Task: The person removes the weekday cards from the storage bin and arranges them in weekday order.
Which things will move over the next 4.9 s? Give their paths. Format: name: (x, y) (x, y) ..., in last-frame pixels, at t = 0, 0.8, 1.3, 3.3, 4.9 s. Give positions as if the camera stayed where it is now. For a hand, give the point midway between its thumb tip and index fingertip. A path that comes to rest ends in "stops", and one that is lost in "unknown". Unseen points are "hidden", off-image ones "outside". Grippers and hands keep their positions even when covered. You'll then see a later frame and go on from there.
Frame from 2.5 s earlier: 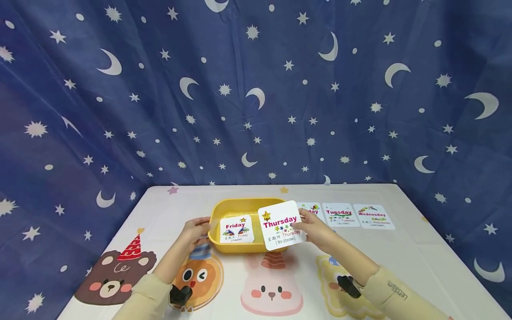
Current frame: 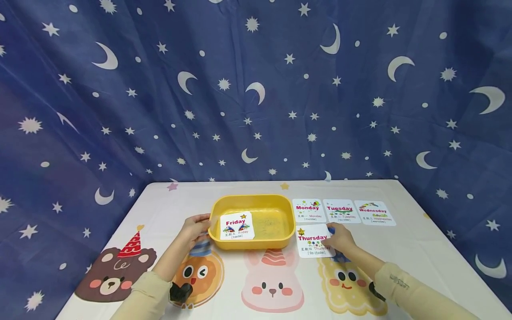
Friday card: (237, 226) (237, 226) (237, 226) hidden (262, 217)

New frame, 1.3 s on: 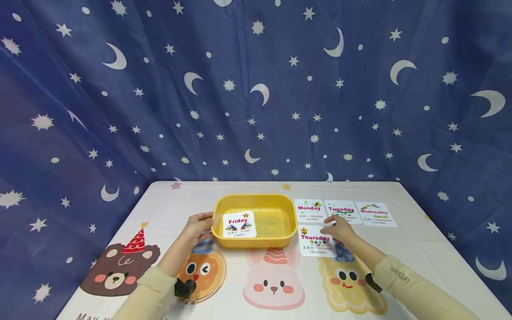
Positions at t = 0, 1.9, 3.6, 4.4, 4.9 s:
Friday card: (239, 225) hidden (264, 214) (313, 233) (346, 239)

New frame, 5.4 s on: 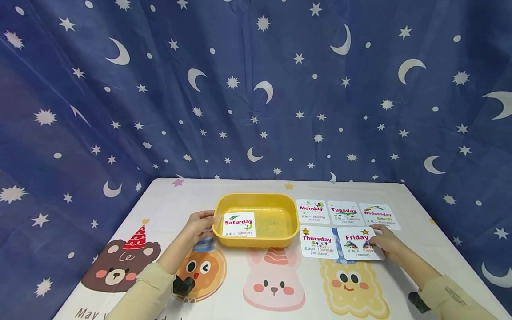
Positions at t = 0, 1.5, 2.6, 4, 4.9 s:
Saturday card: (239, 224) (239, 224) (239, 224) (238, 221) (255, 214)
right hand: (368, 235) (341, 217) (251, 216) (249, 216) (266, 202)

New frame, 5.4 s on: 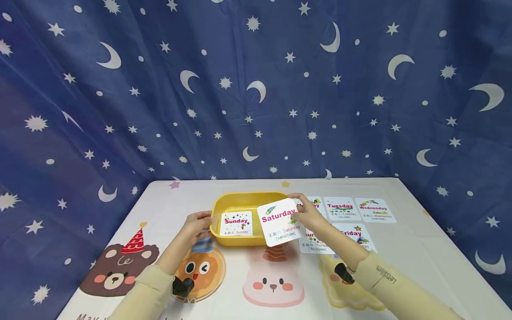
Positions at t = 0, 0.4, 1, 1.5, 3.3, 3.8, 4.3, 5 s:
Saturday card: (281, 221) (318, 227) (356, 236) (380, 237) hidden (390, 240) stops
right hand: (290, 205) (324, 209) (360, 221) (383, 223) unknown

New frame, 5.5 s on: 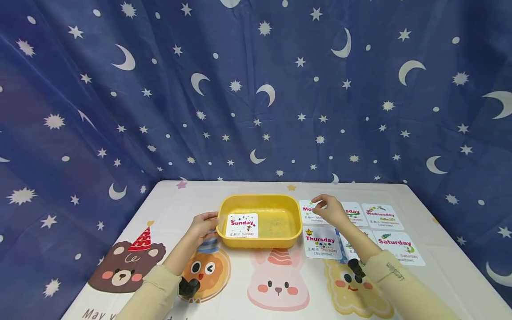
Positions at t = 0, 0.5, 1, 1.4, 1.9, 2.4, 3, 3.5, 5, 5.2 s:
Sunday card: (242, 225) (242, 225) (242, 225) (242, 225) (242, 225) (240, 225) (242, 218) (247, 212) (282, 226) (291, 230)
right hand: (312, 207) (285, 208) (268, 212) (260, 216) (254, 218) (252, 219) (250, 217) (255, 212) (289, 221) (297, 225)

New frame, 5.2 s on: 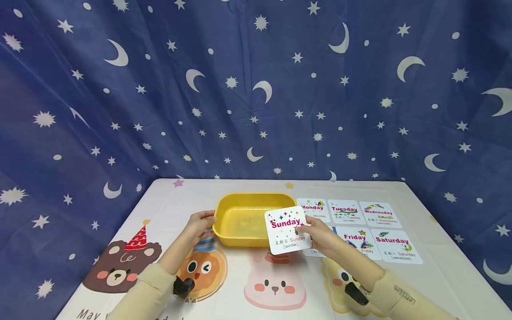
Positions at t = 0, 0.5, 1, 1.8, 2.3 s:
Sunday card: (288, 229) (307, 244) (325, 264) (329, 277) hidden
right hand: (294, 224) (312, 236) (330, 254) (335, 264) unknown

